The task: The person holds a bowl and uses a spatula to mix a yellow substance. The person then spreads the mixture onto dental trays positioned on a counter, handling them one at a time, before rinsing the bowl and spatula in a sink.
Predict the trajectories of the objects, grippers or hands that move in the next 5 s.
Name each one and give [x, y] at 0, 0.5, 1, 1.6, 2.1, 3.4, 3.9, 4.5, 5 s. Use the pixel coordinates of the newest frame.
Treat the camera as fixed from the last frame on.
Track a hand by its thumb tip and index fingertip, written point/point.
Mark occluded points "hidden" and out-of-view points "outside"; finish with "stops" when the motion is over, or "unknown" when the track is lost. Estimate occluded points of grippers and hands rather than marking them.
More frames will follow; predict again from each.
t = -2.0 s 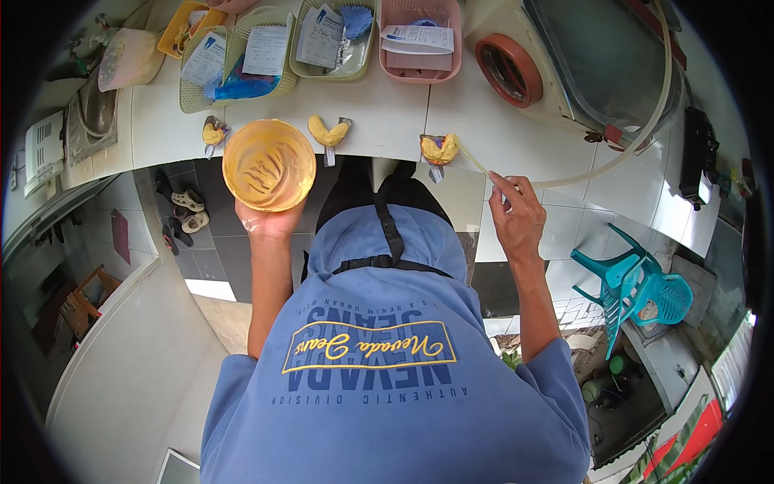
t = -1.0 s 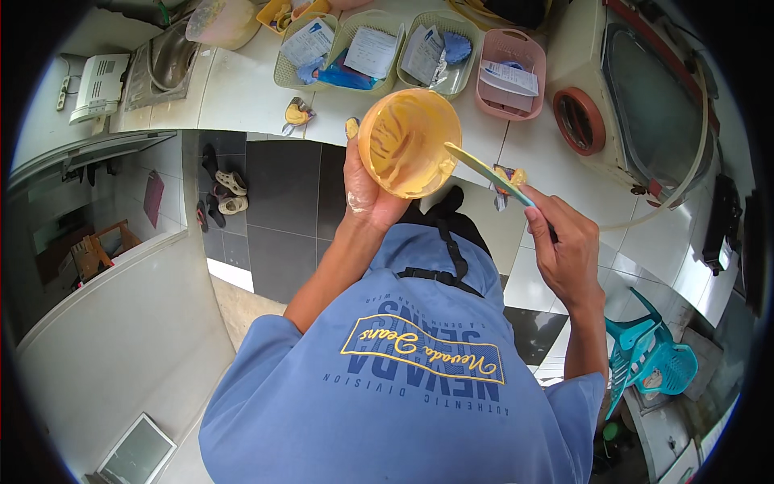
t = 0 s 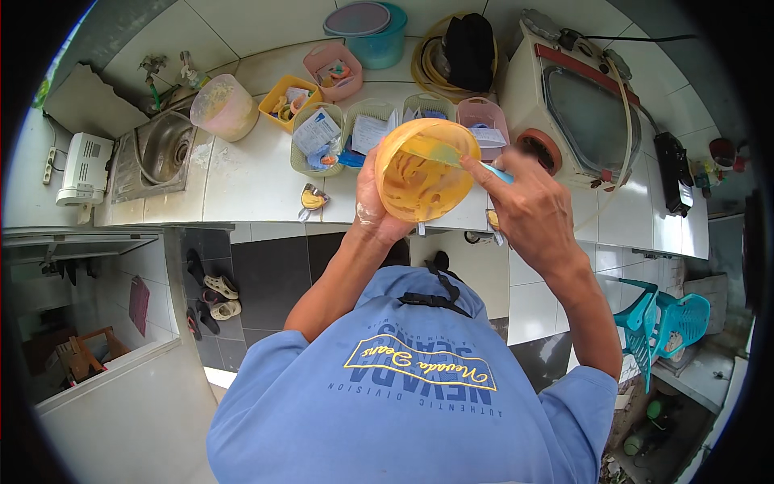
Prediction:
orange mixing bowl: [426, 169] [422, 165] [416, 158] [426, 135] [427, 137] [341, 200] [333, 210] [411, 192] [369, 224]
blue plastic spatula: [466, 162] [480, 146] [423, 222] [468, 198] [476, 211] [520, 235] [509, 236] [456, 233] [527, 228]
left hand: [375, 135]/[418, 126] [371, 123]/[410, 114] [367, 122]/[402, 107] [372, 131]/[412, 100] [373, 125]/[412, 98] [301, 199]/[319, 180] [293, 212]/[308, 192] [384, 182]/[406, 170] [339, 214]/[360, 201]
right hand: [500, 192]/[472, 162] [505, 176]/[498, 153] [436, 223]/[419, 225] [477, 226]/[481, 203] [496, 229]/[493, 212] [526, 246]/[529, 235] [521, 249]/[519, 237] [478, 257]/[475, 238] [539, 237]/[536, 223]

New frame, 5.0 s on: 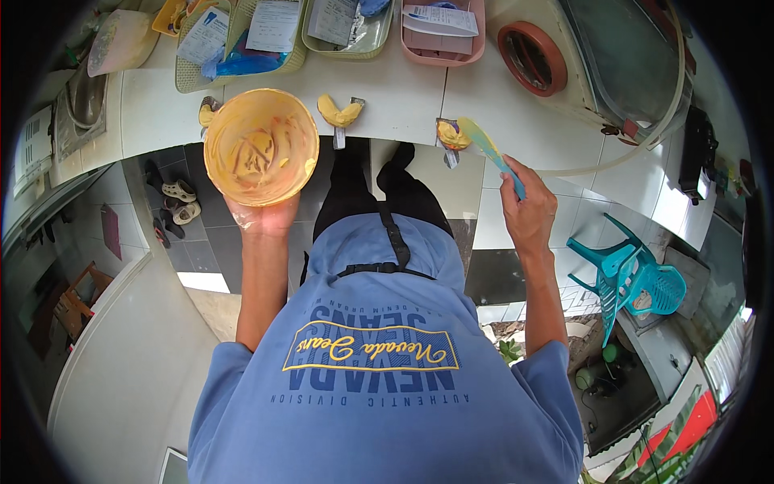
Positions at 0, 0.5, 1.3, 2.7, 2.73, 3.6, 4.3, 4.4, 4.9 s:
orange mixing bowl: [261, 148] [260, 159] [264, 169] [262, 179] [262, 179] [273, 180] [295, 162] [325, 145] [373, 116]
blue plastic spatula: [495, 156] [483, 153] [488, 145] [482, 136] [484, 137] [482, 153] [509, 174] [487, 180] [495, 195]
left hand: [216, 147]/[251, 117] [216, 159]/[247, 128] [223, 175]/[248, 145] [220, 186]/[246, 155] [220, 185]/[246, 155] [228, 182]/[258, 150] [248, 159]/[282, 124] [266, 142]/[308, 108] [298, 103]/[344, 66]
right hand: [510, 172]/[510, 153] [501, 172]/[498, 152] [504, 158]/[502, 140] [500, 150]/[497, 132] [501, 150]/[498, 132] [498, 170]/[501, 155] [517, 192]/[523, 172] [497, 200]/[505, 174] [512, 216]/[511, 194]

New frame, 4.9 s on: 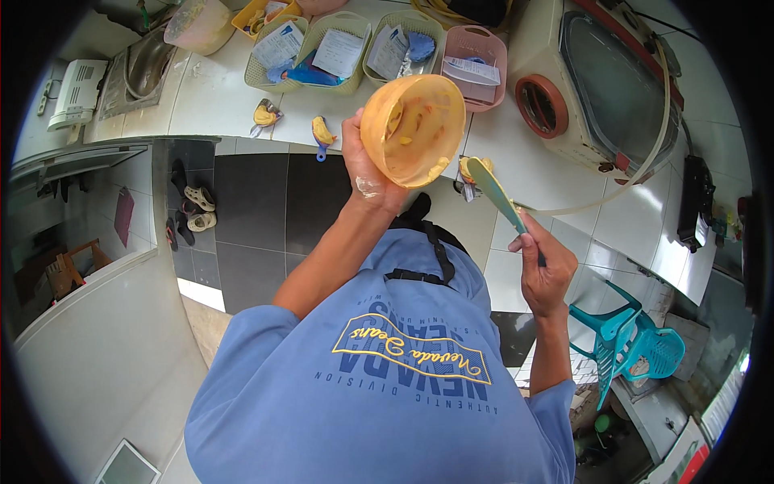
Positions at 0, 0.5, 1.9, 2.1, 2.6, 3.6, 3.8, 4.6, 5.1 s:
orange mixing bowl: [412, 131] [394, 142] [333, 160] [333, 160] [331, 161] [334, 160] [330, 161] [415, 148] [428, 128]
blue plastic spatula: [505, 207] [472, 197] [499, 188] [494, 186] [496, 185] [504, 198] [505, 195] [449, 142] [454, 143]
left hand: [356, 106]/[396, 88] [349, 120]/[377, 108] [290, 153]/[313, 134] [291, 153]/[314, 134] [290, 155]/[312, 135] [294, 154]/[315, 134] [296, 153]/[318, 131] [365, 115]/[410, 106] [376, 94]/[425, 87]
right hand: [520, 226]/[520, 205] [487, 213]/[481, 203] [510, 203]/[508, 186] [508, 201]/[505, 184] [509, 201]/[506, 184] [515, 213]/[515, 196] [515, 212]/[516, 195] [484, 176]/[475, 151] [490, 173]/[470, 135]

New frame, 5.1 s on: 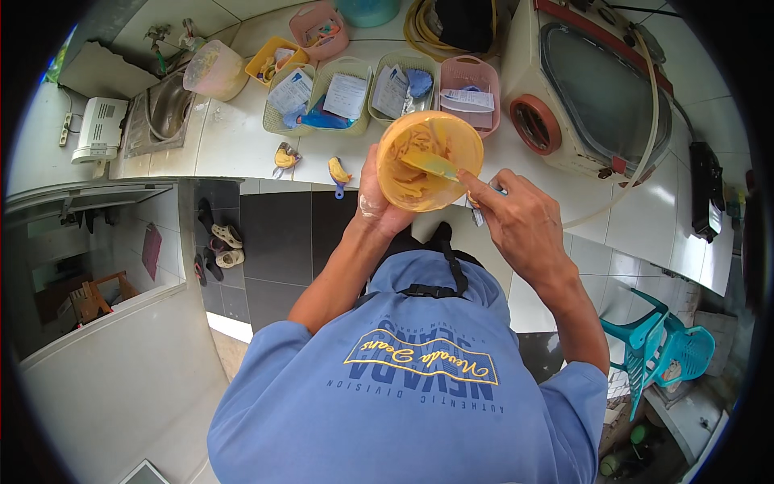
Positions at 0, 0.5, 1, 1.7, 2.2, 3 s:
orange mixing bowl: [429, 161] [435, 155] [426, 151] [407, 114] [423, 128] [392, 158]
blue plastic spatula: [452, 173] [461, 174] [436, 184] [470, 187] [503, 226] [516, 216]
left hand: [380, 134]/[424, 123] [387, 117]/[433, 113] [380, 114]/[420, 98] [363, 105]/[397, 79] [363, 110]/[403, 83] [348, 143]/[368, 128]
right hand: [489, 198]/[466, 165] [497, 196]/[478, 162] [454, 195]/[452, 185] [483, 214]/[481, 189] [516, 237]/[518, 220] [520, 226]/[522, 218]

